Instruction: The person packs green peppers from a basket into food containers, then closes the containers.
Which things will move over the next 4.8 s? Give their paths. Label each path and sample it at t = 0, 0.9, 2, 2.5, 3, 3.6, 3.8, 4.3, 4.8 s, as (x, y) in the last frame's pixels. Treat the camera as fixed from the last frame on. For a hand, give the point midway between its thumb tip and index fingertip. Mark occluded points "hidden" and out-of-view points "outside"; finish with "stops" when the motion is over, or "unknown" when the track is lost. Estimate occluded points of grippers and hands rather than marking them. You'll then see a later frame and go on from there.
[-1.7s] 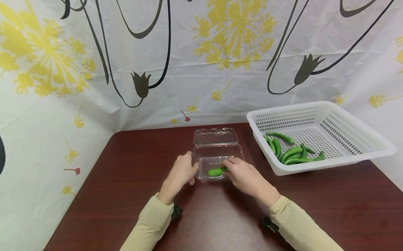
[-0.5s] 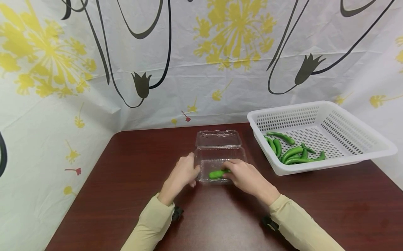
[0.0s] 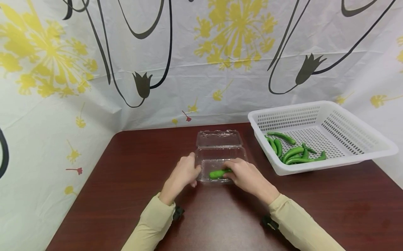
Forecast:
right hand: (226, 173) (225, 173) (226, 175) (227, 176) (227, 176) (227, 174) (226, 174) (227, 169) (232, 163)

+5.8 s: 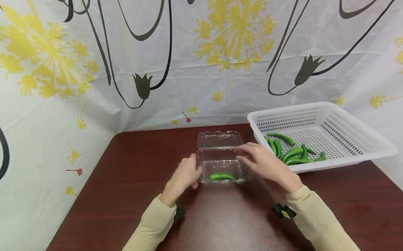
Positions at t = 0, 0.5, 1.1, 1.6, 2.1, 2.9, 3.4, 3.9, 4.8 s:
right hand: (239, 156) (243, 152) (247, 150) (253, 145) (256, 144) (263, 140) (265, 139) (269, 138) (273, 138)

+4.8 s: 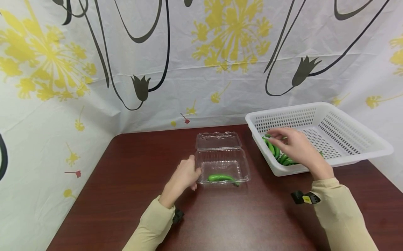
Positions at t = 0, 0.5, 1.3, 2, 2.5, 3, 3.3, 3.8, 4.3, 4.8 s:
right hand: (271, 138) (274, 138) (278, 138) (282, 139) (285, 139) (289, 140) (289, 141) (291, 144) (290, 150) (292, 151)

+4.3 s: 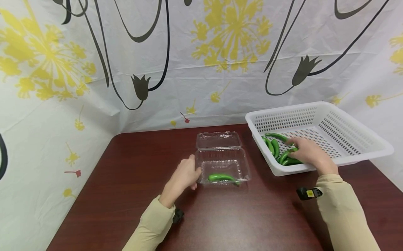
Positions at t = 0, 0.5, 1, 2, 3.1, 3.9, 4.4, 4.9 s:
green pepper: (287, 153) (287, 154) (285, 155) (277, 151) (275, 138) (278, 132) (278, 131) (277, 129)
right hand: (290, 150) (292, 151) (291, 154) (286, 154) (284, 142) (286, 136) (287, 134) (286, 132)

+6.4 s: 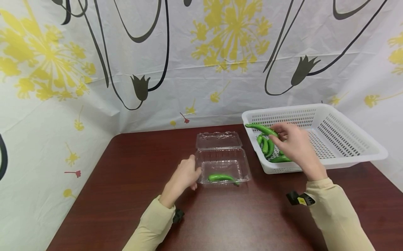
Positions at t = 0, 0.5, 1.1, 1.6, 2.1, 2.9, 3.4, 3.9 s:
green pepper: (264, 129) (258, 132) (251, 135) (242, 141) (239, 142) (234, 147) (231, 150) (228, 154)
right hand: (273, 133) (268, 136) (262, 139) (254, 145) (252, 146) (246, 150) (242, 153) (239, 156)

